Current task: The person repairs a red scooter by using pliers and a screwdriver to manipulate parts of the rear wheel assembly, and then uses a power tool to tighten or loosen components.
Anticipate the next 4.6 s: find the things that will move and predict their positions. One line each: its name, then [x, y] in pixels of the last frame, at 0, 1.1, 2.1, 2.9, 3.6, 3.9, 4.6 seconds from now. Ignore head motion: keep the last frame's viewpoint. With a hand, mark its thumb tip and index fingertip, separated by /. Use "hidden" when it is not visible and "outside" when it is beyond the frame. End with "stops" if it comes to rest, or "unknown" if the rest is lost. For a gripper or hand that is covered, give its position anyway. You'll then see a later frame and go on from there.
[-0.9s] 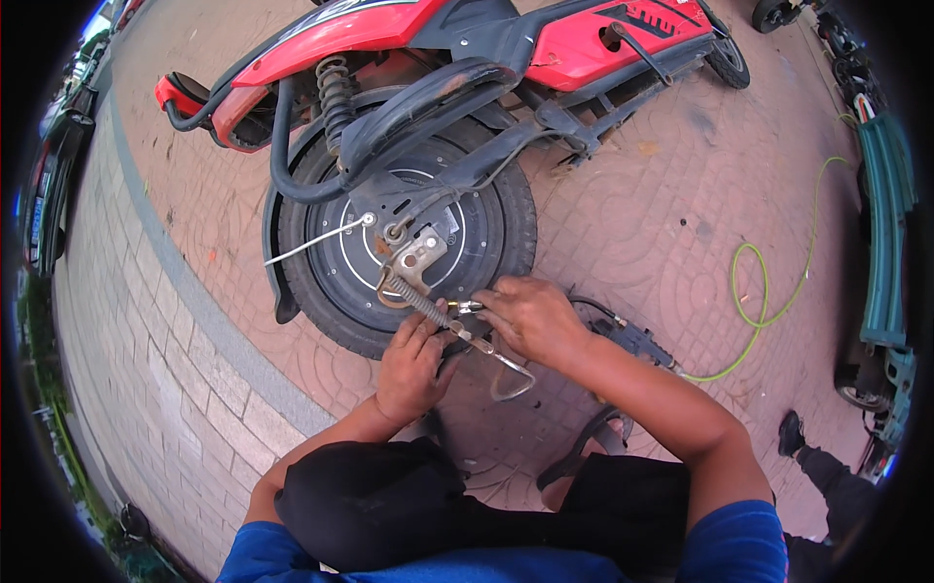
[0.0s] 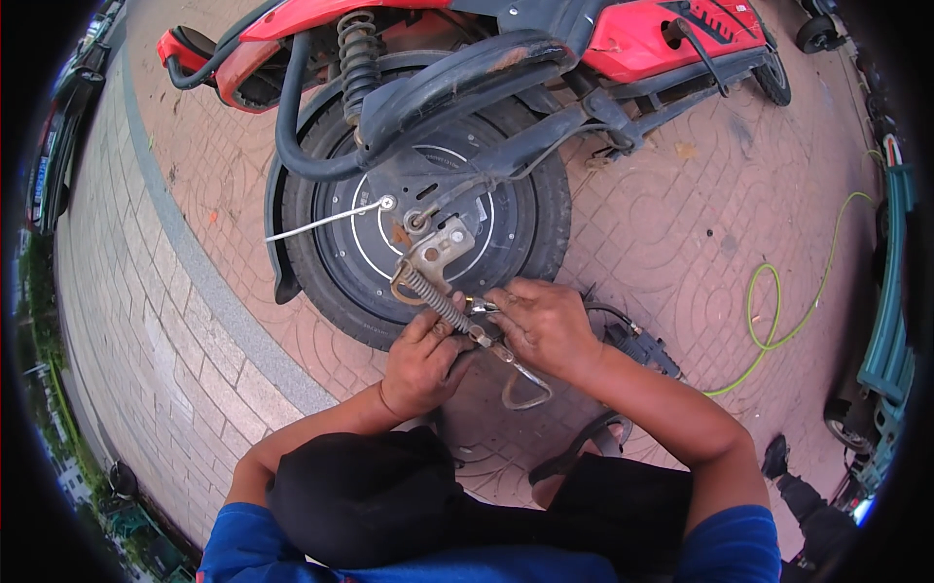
tire inflator gauge with black hose: [639, 348] [652, 359] [618, 330] [597, 321] stops
left hand: [467, 355]/[470, 338] [482, 326]/[468, 296] [486, 316]/[446, 323] [491, 316]/[454, 315] [491, 314]/[452, 320] [491, 315]/[453, 318] [491, 316]/[454, 313]
right hand: [503, 319]/[495, 297] [484, 312]/[488, 293] [640, 372]/[657, 340] [631, 362]/[634, 354] stops

